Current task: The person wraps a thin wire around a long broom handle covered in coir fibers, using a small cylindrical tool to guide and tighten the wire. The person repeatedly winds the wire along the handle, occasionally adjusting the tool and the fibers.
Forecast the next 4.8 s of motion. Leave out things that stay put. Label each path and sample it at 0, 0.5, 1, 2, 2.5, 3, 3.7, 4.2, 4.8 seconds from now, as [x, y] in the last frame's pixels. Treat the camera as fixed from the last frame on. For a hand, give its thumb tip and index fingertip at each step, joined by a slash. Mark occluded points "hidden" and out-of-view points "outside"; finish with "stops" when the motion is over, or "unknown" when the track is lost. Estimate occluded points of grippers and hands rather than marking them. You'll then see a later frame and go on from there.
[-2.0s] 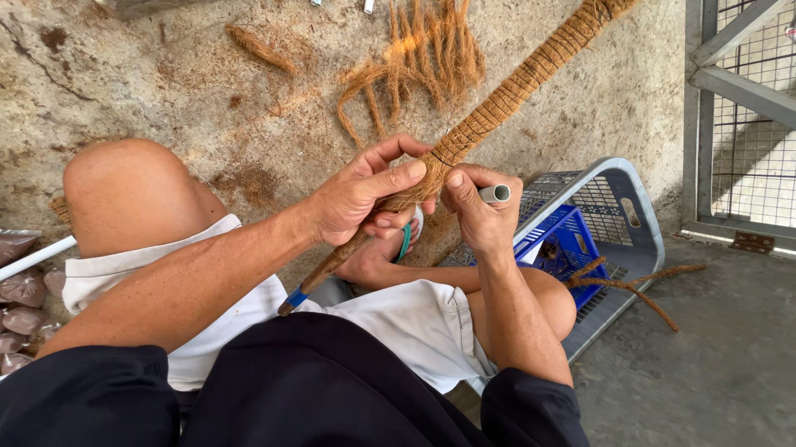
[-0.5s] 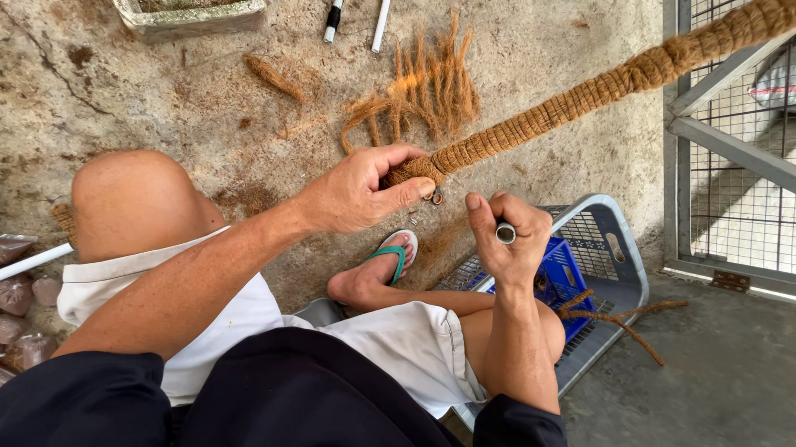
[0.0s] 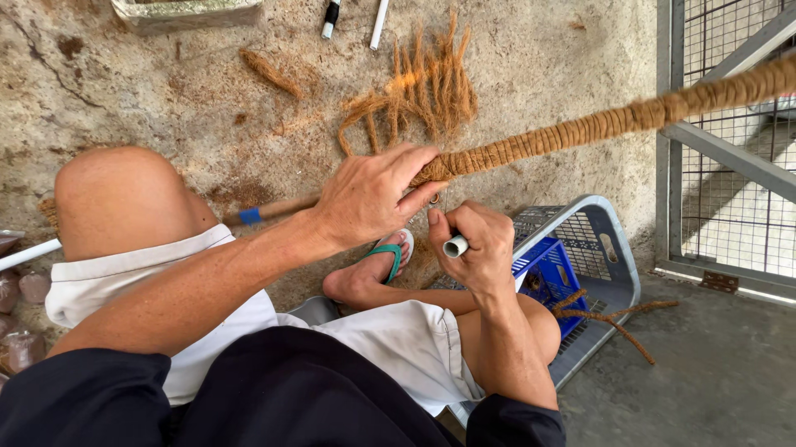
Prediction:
coir-wrapped wooden broom handle: [468, 161] [475, 185] [485, 244] [454, 160] [428, 211] [437, 225] [444, 228] stops
short gray pipe tool wound with black wire: [459, 243] [480, 216] [503, 185] [426, 233] [454, 219] [453, 194] [462, 136] [465, 135] [477, 142]
left hand: [441, 189]/[437, 148] [439, 205]/[441, 164] [444, 255]/[454, 219] [411, 164]/[420, 132] [399, 208]/[402, 195] [399, 215]/[399, 200] [400, 219]/[421, 195] [393, 227]/[413, 203] [390, 235]/[412, 205]
right hand: [433, 210]/[449, 230] [455, 196]/[464, 218] [467, 166]/[472, 184] [410, 215]/[428, 221] [430, 216]/[449, 209] [435, 204]/[428, 184] [428, 136]/[422, 119] [461, 130]/[438, 92] [480, 131]/[458, 121]

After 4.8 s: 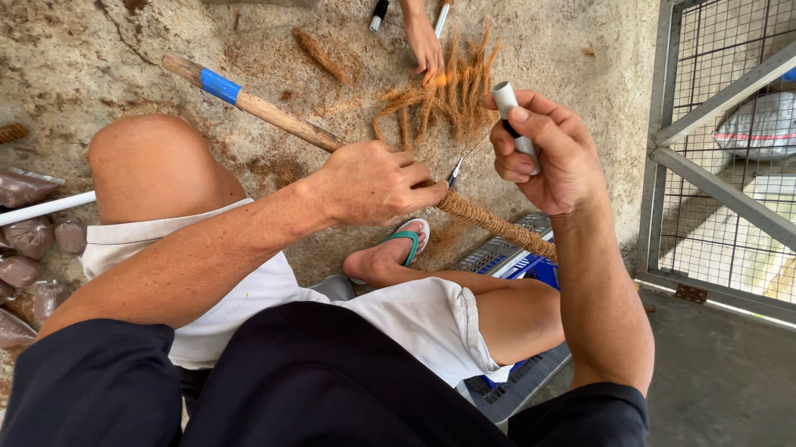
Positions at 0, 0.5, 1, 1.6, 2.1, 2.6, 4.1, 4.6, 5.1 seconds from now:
coir-wrapped wooden broom handle: [468, 210] [468, 211] [466, 210] [465, 209] [466, 197] [461, 176] [299, 82] [295, 92] [292, 102]
short gray pipe tool wound with black wire: [514, 125] [523, 119] [527, 113] [481, 118] [466, 121] [456, 112] hidden hidden hidden
left hand: [412, 213]/[437, 186] [409, 204]/[433, 185] [407, 205]/[430, 184] [409, 204]/[431, 184] [410, 192]/[433, 173] [414, 173]/[428, 159] [412, 87]/[413, 61] unknown
right hand: [519, 115]/[498, 104] [510, 129]/[504, 118] [527, 105]/[520, 85] [482, 132]/[477, 91] [470, 134]/[464, 100] [471, 130]/[460, 106] [302, 57]/[295, 50] [237, 74]/[230, 70] [244, 16]/[235, 18]

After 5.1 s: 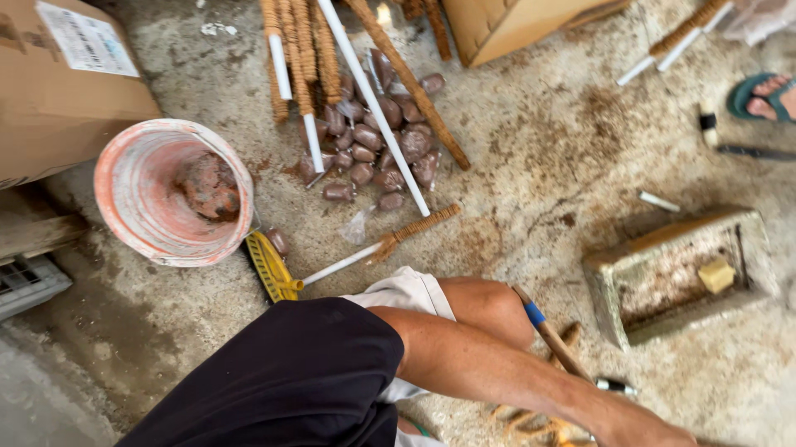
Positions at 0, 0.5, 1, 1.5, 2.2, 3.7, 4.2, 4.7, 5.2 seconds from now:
coir-wrapped wooden broom handle: [570, 360] outside outside outside outside outside outside outside outside
right hand: [656, 363]/[651, 355] outside outside outside outside outside outside outside outside

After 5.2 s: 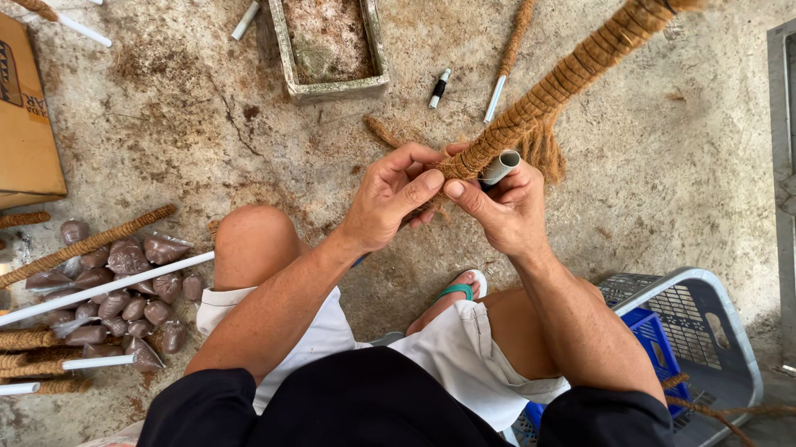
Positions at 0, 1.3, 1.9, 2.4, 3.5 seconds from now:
right hand: [455, 188]/[458, 156] [453, 196]/[459, 167] [491, 175]/[476, 164] [486, 168]/[482, 166] [456, 190]/[467, 171]

